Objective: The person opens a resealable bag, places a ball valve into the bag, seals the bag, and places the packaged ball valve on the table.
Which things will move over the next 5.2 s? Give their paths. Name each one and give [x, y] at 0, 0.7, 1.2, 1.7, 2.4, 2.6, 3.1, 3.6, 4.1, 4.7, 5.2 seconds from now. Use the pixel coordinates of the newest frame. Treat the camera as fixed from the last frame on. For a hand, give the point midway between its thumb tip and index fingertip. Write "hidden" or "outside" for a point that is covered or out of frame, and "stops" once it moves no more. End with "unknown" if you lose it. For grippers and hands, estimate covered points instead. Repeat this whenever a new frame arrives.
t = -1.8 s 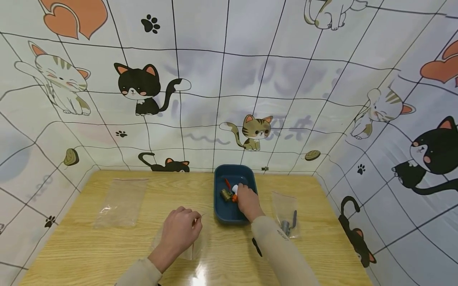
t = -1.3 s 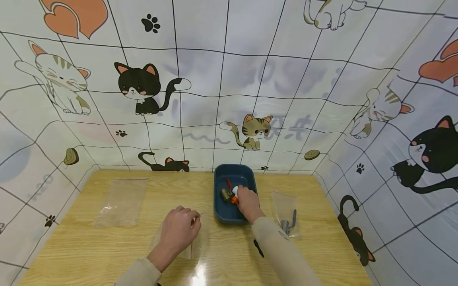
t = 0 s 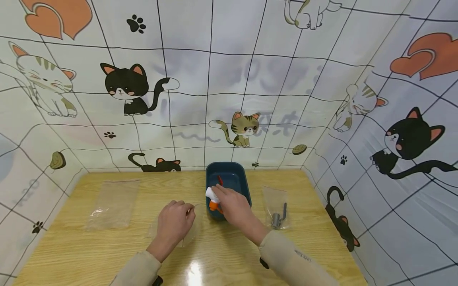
white ball valve with orange handle: [213, 199] [204, 213] [203, 220] [200, 227] [200, 224] [200, 228] [200, 227] [198, 230] [198, 229] [193, 224] [191, 223]
clear resealable plastic bag: [174, 229] [176, 228] [176, 227] [175, 219] [179, 220] [181, 220] [181, 219] [185, 218] [188, 220] [189, 217] [191, 214]
left hand: [195, 210] [196, 209] [196, 208] [198, 206] [199, 206] [199, 206] [201, 207] [201, 207] [197, 206] [195, 200] [190, 199]
right hand: [218, 196] [209, 211] [208, 218] [202, 224] [204, 217] [202, 220] [203, 217] [200, 221] [202, 221] [197, 219] [200, 216]

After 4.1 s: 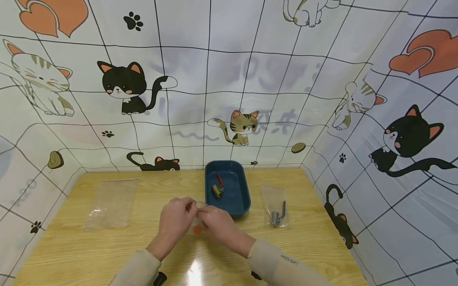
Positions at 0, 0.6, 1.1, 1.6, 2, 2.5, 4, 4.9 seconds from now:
white ball valve with orange handle: [197, 228] [192, 223] [190, 222] [195, 228] [195, 227] [197, 228] [204, 231] [204, 231]
clear resealable plastic bag: [188, 219] [188, 216] [190, 213] [195, 217] [198, 218] [200, 219] stops
left hand: [196, 205] [194, 199] [189, 198] [189, 195] [191, 202] [188, 206] [192, 201] [192, 205]
right hand: [201, 220] [196, 218] [199, 215] [203, 207] [208, 209] [217, 205] [214, 205] [199, 204]

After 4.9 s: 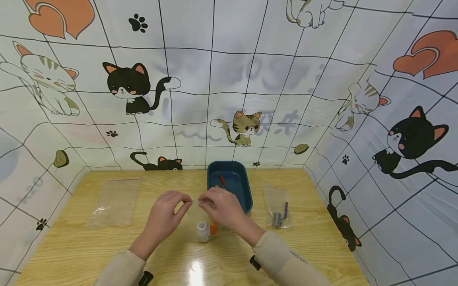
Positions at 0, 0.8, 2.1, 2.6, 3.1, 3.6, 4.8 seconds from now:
white ball valve with orange handle: [206, 230] [207, 231] [207, 230] [206, 230] [205, 230] [193, 219] [193, 219]
clear resealable plastic bag: [203, 220] [203, 220] [202, 221] [202, 221] [201, 220] [195, 214] [195, 213]

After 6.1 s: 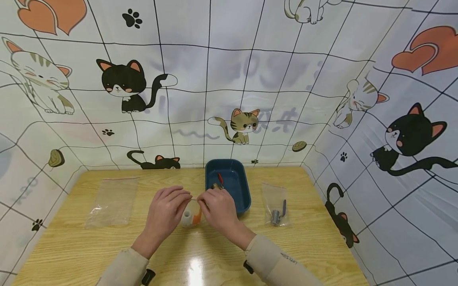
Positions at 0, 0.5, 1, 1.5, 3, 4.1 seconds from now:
right hand: [200, 200] [201, 201] [202, 201] [204, 201] [211, 203] [212, 202]

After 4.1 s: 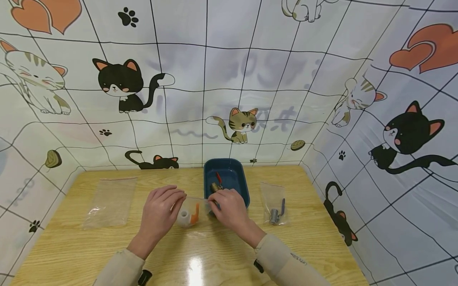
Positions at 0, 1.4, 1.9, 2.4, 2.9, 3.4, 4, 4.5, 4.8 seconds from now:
right hand: [211, 202] [217, 202] [214, 201] [211, 200] [195, 199] [190, 197] [189, 198] [192, 199] [197, 201]

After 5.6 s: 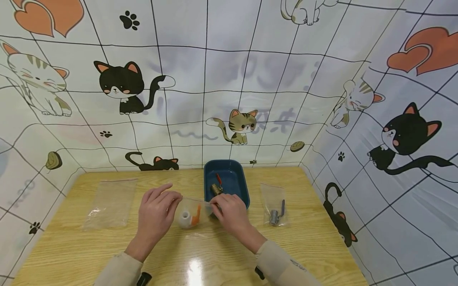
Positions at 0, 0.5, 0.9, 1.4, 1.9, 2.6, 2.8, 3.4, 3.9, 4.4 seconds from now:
white ball valve with orange handle: [189, 218] [189, 219] [189, 218] [188, 219] [186, 219] [191, 220] [201, 218] [226, 238] [247, 252] [253, 256]
clear resealable plastic bag: [195, 214] [196, 214] [196, 214] [195, 214] [196, 214] [199, 213] [202, 213] [216, 228] [237, 239] [244, 246]
left hand: [183, 197] [183, 197] [182, 197] [183, 198] [184, 198] [185, 195] [184, 197] [181, 203] [179, 203] [175, 205]
right hand: [213, 205] [217, 206] [219, 205] [220, 205] [213, 206] [205, 208] [209, 205] [226, 217] [246, 228] [252, 234]

